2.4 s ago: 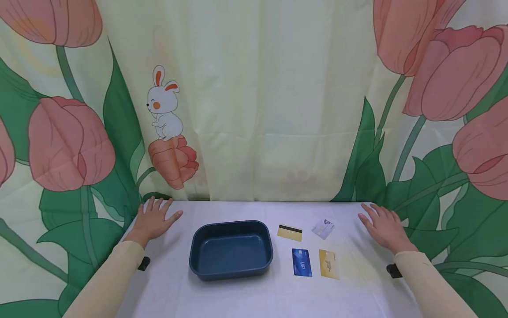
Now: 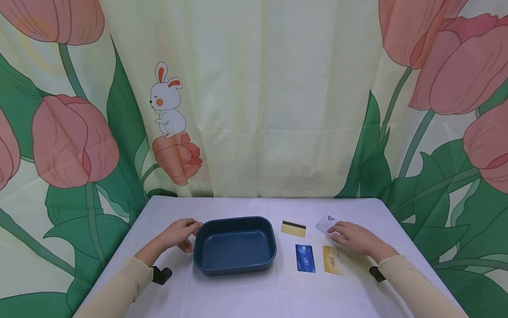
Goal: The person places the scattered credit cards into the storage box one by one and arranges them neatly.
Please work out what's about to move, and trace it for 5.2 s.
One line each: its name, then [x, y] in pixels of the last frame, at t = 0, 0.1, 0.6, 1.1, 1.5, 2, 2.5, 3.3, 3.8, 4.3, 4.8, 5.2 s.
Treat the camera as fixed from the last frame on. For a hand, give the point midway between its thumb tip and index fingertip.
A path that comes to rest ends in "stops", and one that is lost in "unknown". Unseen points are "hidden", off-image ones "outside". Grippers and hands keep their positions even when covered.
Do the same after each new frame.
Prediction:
gold VIP card: [333, 260] [333, 260] [333, 260] [333, 260] [331, 260] [332, 261] [330, 261] [336, 262] [337, 262] [335, 252] [330, 232] [325, 227]
left hand: [203, 226] [203, 227] [201, 229] [201, 239] stops
right hand: [332, 238] [333, 240] [331, 251] [331, 253] [331, 257] [331, 257] [332, 263] [338, 257] [344, 253] [343, 242] [345, 228] [341, 223]

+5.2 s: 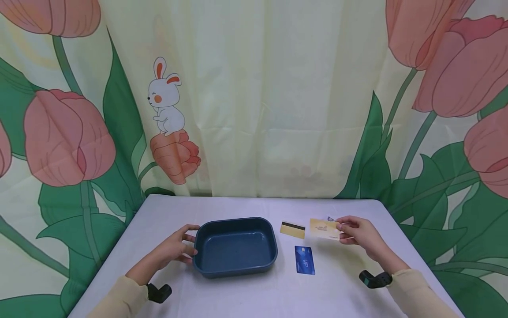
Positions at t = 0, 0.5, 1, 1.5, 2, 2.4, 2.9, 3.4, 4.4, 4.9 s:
gold VIP card: [325, 229] [314, 226] [304, 220] [301, 218] [295, 215] [289, 212] [282, 212] [276, 214] [266, 219] [260, 222]
right hand: [341, 225] [329, 222] [321, 217] [317, 215] [310, 211] [305, 208] [299, 207] [293, 210] [281, 215] [274, 216]

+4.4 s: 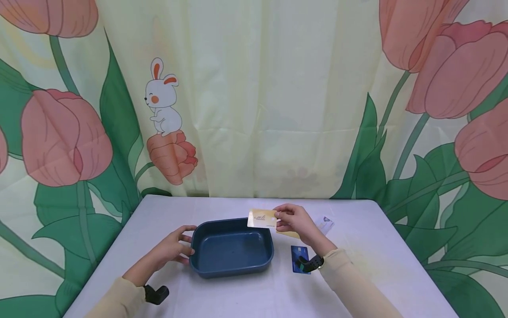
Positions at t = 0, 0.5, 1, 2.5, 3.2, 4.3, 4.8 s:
gold VIP card: [262, 219] [256, 222] [251, 226] [242, 232] [236, 238] [225, 248] [221, 253]
right hand: [277, 214] [271, 216] [265, 219] [255, 226] [249, 232] [238, 242] [234, 245]

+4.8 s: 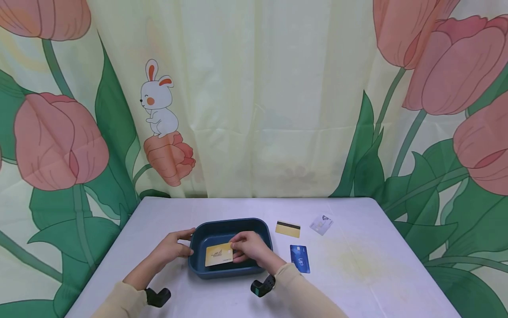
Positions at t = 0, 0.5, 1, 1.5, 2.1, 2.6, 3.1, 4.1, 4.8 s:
right hand: [232, 246] [229, 250] [229, 257] [229, 256] [230, 254] [227, 252] [229, 246] [243, 231] [256, 223]

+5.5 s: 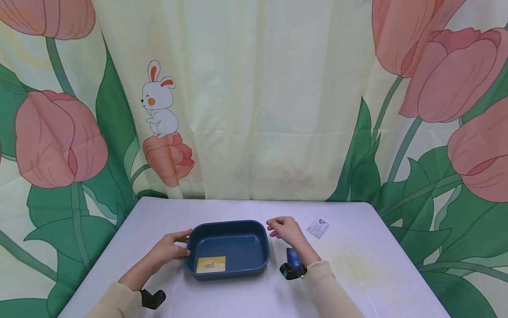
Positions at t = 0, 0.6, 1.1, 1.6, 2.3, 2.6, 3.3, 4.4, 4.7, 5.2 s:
blue VIP card: [294, 259] [294, 259] [294, 259] [294, 259] [294, 259] [297, 261] [298, 262] [297, 259] [297, 252] [296, 248]
right hand: [270, 224] [282, 226] [292, 230] [300, 234] [295, 244] [294, 254] [296, 260] [303, 249] [304, 242] [303, 238]

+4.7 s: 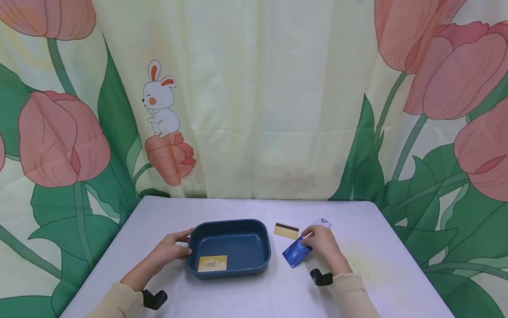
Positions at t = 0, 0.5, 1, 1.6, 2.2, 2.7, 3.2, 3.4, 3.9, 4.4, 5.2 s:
blue VIP card: [298, 252] [297, 248] [294, 241] [291, 229] [277, 227] [268, 228] [259, 230] [255, 230] [251, 234] [251, 238] [250, 247]
right hand: [305, 242] [304, 237] [307, 233] [307, 225] [293, 222] [283, 224] [274, 225] [270, 226] [265, 228] [263, 231] [257, 237]

